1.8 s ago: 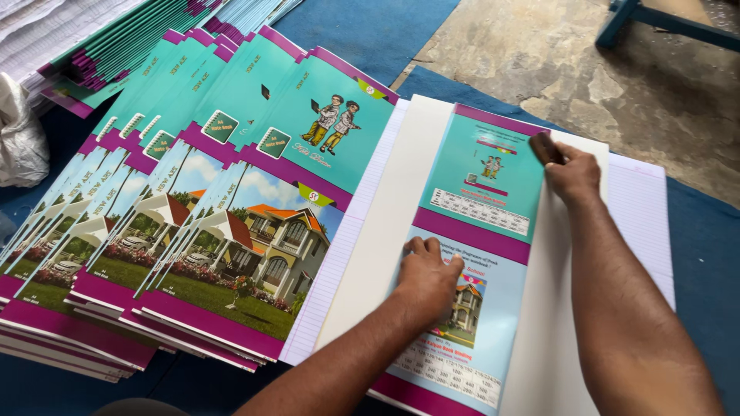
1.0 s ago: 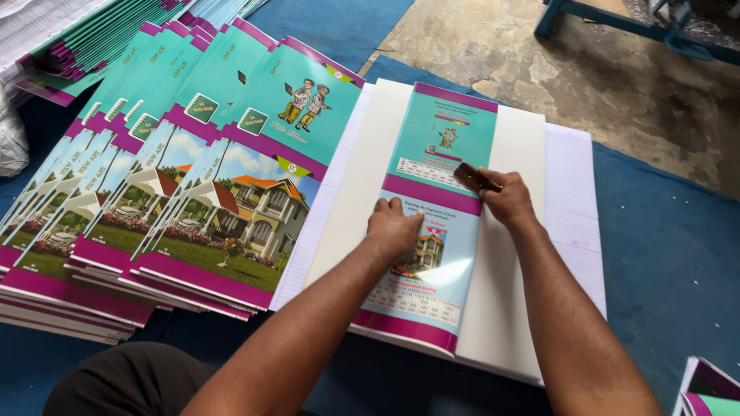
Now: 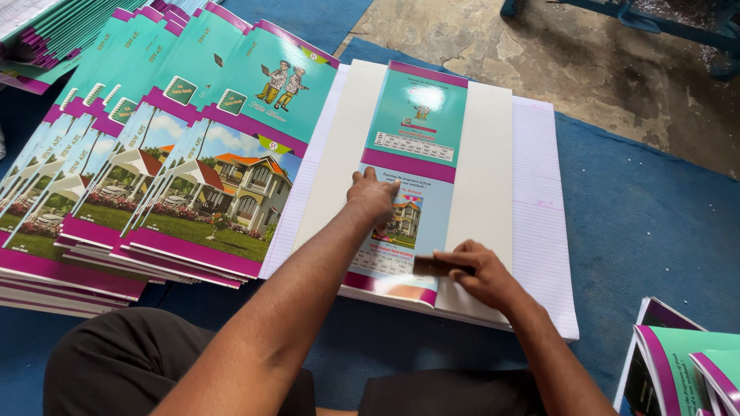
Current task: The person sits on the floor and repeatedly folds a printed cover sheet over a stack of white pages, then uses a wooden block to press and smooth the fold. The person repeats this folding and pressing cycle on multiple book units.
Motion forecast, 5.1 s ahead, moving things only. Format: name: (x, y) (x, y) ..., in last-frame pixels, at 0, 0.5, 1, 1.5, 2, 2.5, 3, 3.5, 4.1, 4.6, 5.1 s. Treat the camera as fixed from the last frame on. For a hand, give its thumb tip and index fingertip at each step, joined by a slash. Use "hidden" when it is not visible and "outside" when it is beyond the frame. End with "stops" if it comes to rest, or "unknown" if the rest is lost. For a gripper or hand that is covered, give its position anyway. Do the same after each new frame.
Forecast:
brown wooden block: (439, 267) (438, 299) (492, 259) (542, 257) (546, 269) stops
teal and purple printed cover sheet: (408, 168) (407, 167) (408, 168) (405, 168) (402, 168) (395, 159) (348, 157) (298, 137) (250, 142) (255, 137) (256, 132)
left hand: (382, 235)/(399, 184) (379, 233)/(398, 183) (379, 233)/(397, 184) (439, 238)/(416, 200) (443, 236)/(418, 206) (417, 211)/(413, 205) (343, 155)/(336, 149) (248, 141)/(242, 138) (187, 167)/(177, 146) (210, 184)/(189, 152) (326, 228)/(304, 211)
right hand: (450, 276)/(432, 254) (454, 307)/(428, 286) (491, 263)/(491, 237) (539, 258)/(552, 242) (490, 254)/(507, 238) (488, 259)/(517, 247) (495, 261)/(522, 250) (505, 259)/(528, 250) (519, 257)/(538, 248) (487, 257)/(522, 251) (487, 257)/(522, 253)

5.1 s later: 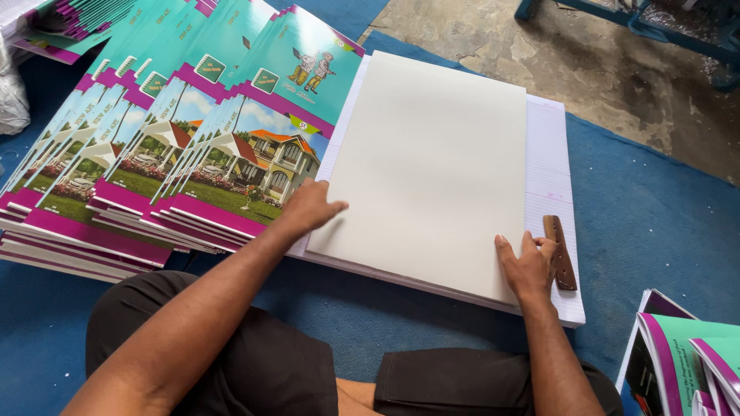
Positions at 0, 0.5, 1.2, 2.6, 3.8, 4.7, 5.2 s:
teal and purple printed cover sheet: (423, 171) (428, 170) (431, 166) (458, 167) (433, 131) (427, 144) (426, 144)
left hand: (344, 206)/(323, 189) (343, 215)/(324, 195) (338, 181)/(333, 173) (389, 187)/(383, 175) (395, 166)/(386, 170) (366, 170)/(362, 163) (365, 169)/(360, 160)
right hand: (498, 240)/(529, 239) (514, 240)/(530, 228) (524, 237)/(532, 223) (456, 206)/(469, 181) (433, 153)/(458, 123) (419, 162)/(442, 133) (417, 164)/(441, 136)

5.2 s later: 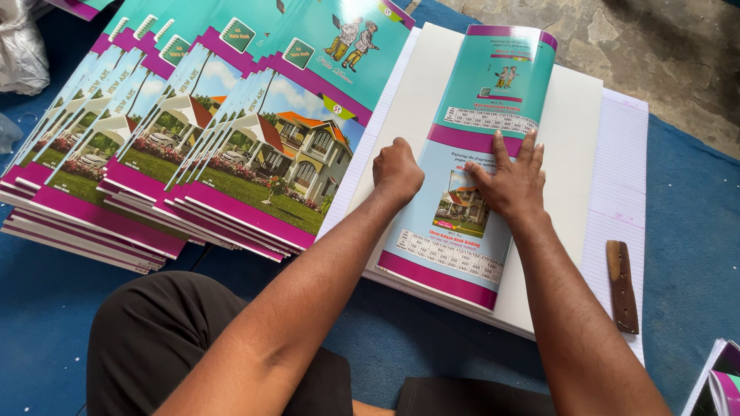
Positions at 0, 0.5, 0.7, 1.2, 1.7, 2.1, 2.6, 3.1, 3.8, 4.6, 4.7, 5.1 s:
brown wooden block: (622, 287) (622, 287) (622, 287) (622, 287) (622, 287) (622, 287) (648, 289) (565, 211) (532, 157) (548, 86) (550, 78) (560, 56)
teal and purple printed cover sheet: (476, 141) (475, 145) (474, 145) (472, 144) (479, 148) (479, 153) (481, 157) (481, 155) (474, 153) (480, 148) stops
left hand: (408, 169)/(402, 157) (435, 187)/(436, 171) (448, 203)/(444, 168) (458, 227)/(454, 159) (458, 230)/(453, 159) (458, 237)/(452, 165) (458, 242)/(452, 170) (461, 238)/(454, 168) (456, 235)/(475, 170) stops
right hand: (467, 167)/(497, 135) (465, 169)/(496, 138) (465, 169)/(492, 140) (466, 170)/(491, 142) (522, 175)/(530, 155) (603, 236)/(615, 222) (624, 284)/(636, 271) (554, 220)/(544, 195) (525, 177)/(521, 151) (544, 118)/(543, 93) (545, 111)/(546, 86) (549, 88)/(558, 64)

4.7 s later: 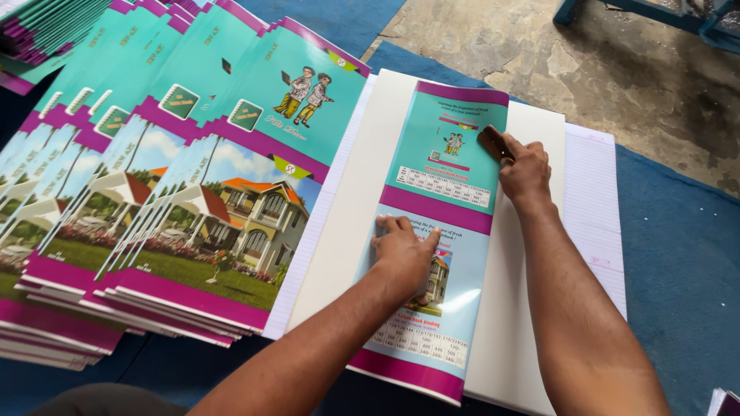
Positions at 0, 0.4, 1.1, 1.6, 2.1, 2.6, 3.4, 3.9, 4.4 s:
brown wooden block: (497, 146) (508, 120) (505, 118) (498, 156) (485, 216) (478, 294) (468, 414) (541, 329) (607, 345)
left hand: (421, 305)/(436, 226) (420, 306)/(435, 227) (419, 303)/(434, 225) (420, 305)/(437, 225) (416, 305)/(432, 225) (416, 303)/(430, 223) (416, 304)/(430, 225) (419, 294)/(428, 222) (467, 306)/(449, 251)
right hand: (507, 160)/(506, 135) (510, 135)/(517, 110) (508, 134)/(514, 110) (500, 168)/(500, 142) (491, 219)/(483, 194) (485, 291)/(469, 263) (479, 390)/(449, 367) (534, 326)/(534, 297) (600, 336)/(622, 321)

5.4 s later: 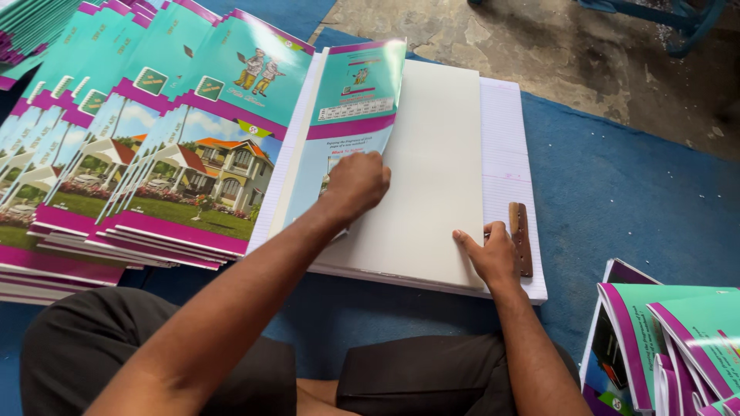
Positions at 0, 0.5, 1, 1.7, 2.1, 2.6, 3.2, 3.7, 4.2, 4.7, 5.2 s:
teal and purple printed cover sheet: (350, 133) (304, 130) (252, 116) (237, 120) stops
teal and purple printed cover sheet: (410, 179) (410, 179) (410, 179) (410, 179) (410, 179) (355, 157) (364, 153) (381, 145) (360, 139) (343, 103) (311, 98)
left hand: (382, 167)/(372, 173) (310, 134)/(297, 132) (193, 121)/(186, 97) (190, 171)/(176, 143) (230, 173)/(238, 155) (300, 200)/(286, 181) (297, 174)/(296, 168) (322, 184)/(316, 178) (329, 186)/(339, 169) (349, 145)/(344, 167) (348, 156)/(343, 158)
right hand: (456, 233)/(485, 233) (455, 235)/(485, 235) (458, 236)/(486, 230) (460, 232)/(496, 226) (459, 232)/(493, 221) (479, 223)/(489, 211) (487, 223)/(495, 207) (524, 203)/(516, 191) (461, 183)/(479, 153) (376, 191)/(378, 158) (350, 179)/(353, 158)

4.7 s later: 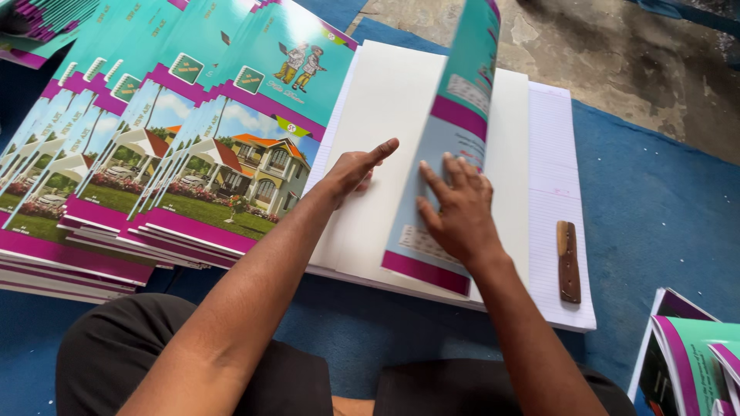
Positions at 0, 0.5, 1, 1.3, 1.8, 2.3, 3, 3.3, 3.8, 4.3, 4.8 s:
teal and purple printed cover sheet: (457, 127) (426, 121) (422, 129) (422, 134) (419, 138) (418, 138) (419, 144) stops
left hand: (392, 148)/(381, 169) (386, 158)/(380, 160) (384, 164)/(370, 158) (373, 172)/(360, 164) (360, 165)/(360, 161) (359, 165)/(357, 159) (398, 199)/(394, 170) (396, 206)/(397, 163) (393, 207)/(403, 153) (397, 206)/(411, 159) (398, 205)/(413, 159)
right hand: (421, 201)/(425, 166) (391, 185)/(395, 163) (414, 159)/(444, 118) (411, 163)/(440, 122) (405, 166)/(433, 126) (404, 168)/(432, 129) (406, 167)/(431, 133) (406, 168)/(431, 135) (408, 171)/(429, 137) (485, 181)/(487, 170) (559, 250)/(581, 243)

